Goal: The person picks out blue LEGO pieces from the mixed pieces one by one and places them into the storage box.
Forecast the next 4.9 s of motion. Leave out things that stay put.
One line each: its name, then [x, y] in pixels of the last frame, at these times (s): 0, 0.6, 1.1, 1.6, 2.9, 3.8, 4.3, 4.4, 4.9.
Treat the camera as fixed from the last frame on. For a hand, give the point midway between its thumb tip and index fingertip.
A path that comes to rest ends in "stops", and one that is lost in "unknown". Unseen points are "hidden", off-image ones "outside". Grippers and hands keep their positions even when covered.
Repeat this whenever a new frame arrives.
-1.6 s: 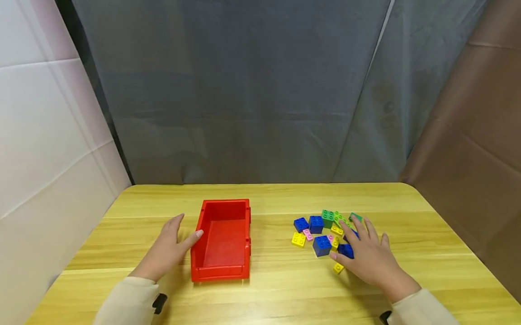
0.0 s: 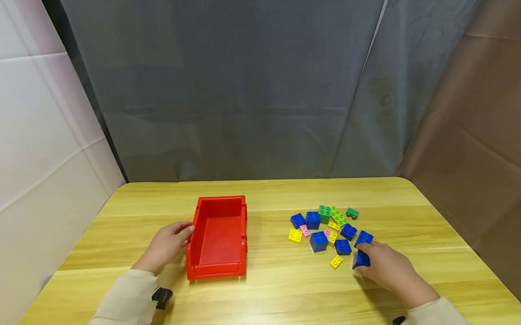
tall blue square LEGO brick: [361, 260] [360, 262] [330, 249] [294, 242] [221, 248] [207, 251] [204, 251] stops
right hand: [342, 259] [343, 257] [316, 251] [280, 242] [207, 249] [193, 252] [189, 251] [189, 251] [187, 256]

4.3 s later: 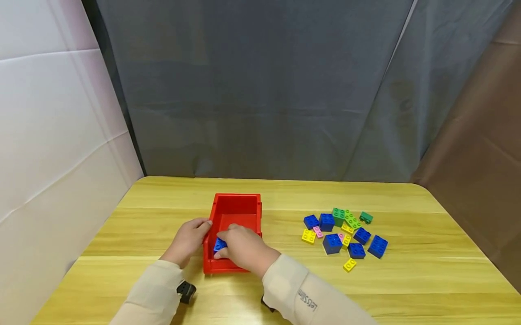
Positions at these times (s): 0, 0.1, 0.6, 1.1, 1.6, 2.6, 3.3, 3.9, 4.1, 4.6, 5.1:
right hand: [205, 245] [205, 245] [203, 249] [203, 250] [205, 253] [204, 246] [218, 235] [249, 226] [259, 226] [277, 226] [289, 230]

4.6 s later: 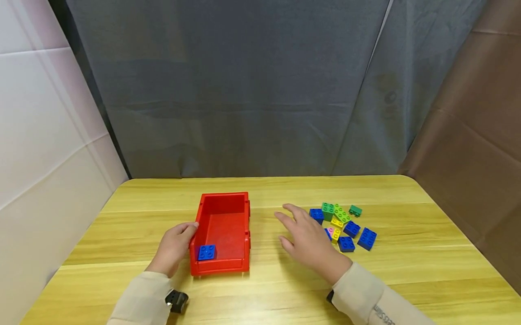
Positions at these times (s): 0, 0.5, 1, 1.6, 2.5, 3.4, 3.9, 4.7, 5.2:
tall blue square LEGO brick: [326, 235] [326, 235] [326, 235] [326, 235] [320, 238] [320, 236] [314, 234] [294, 234] [275, 235]
right hand: [266, 225] [278, 228] [290, 228] [300, 230] [306, 236] [305, 234] [297, 232] [277, 234] [259, 236]

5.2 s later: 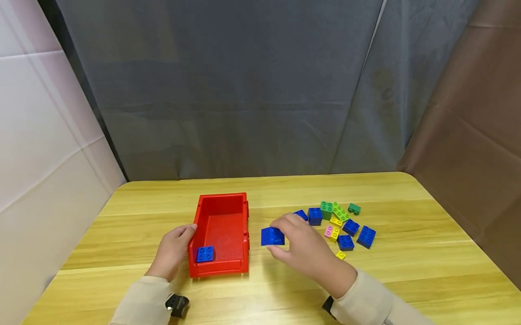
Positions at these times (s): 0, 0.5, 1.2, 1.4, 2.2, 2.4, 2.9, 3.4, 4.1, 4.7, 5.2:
tall blue square LEGO brick: [273, 237] [257, 240] [239, 243] [234, 244] [224, 247] [224, 247] [220, 250] [217, 251] stops
right hand: [258, 236] [242, 240] [225, 243] [220, 244] [209, 248] [208, 249] [206, 252] stops

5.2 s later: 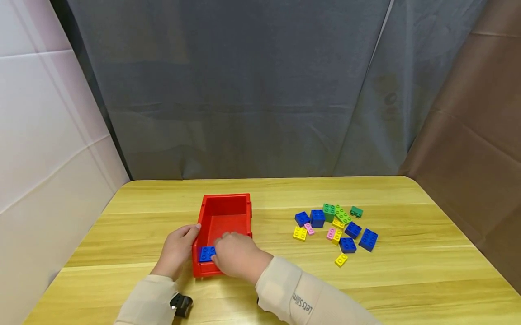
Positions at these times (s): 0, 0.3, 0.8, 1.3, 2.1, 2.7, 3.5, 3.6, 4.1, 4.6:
right hand: [206, 253] [205, 255] [201, 255] [203, 250] [240, 235] [269, 222] [292, 214] [293, 214] [299, 214] [301, 215]

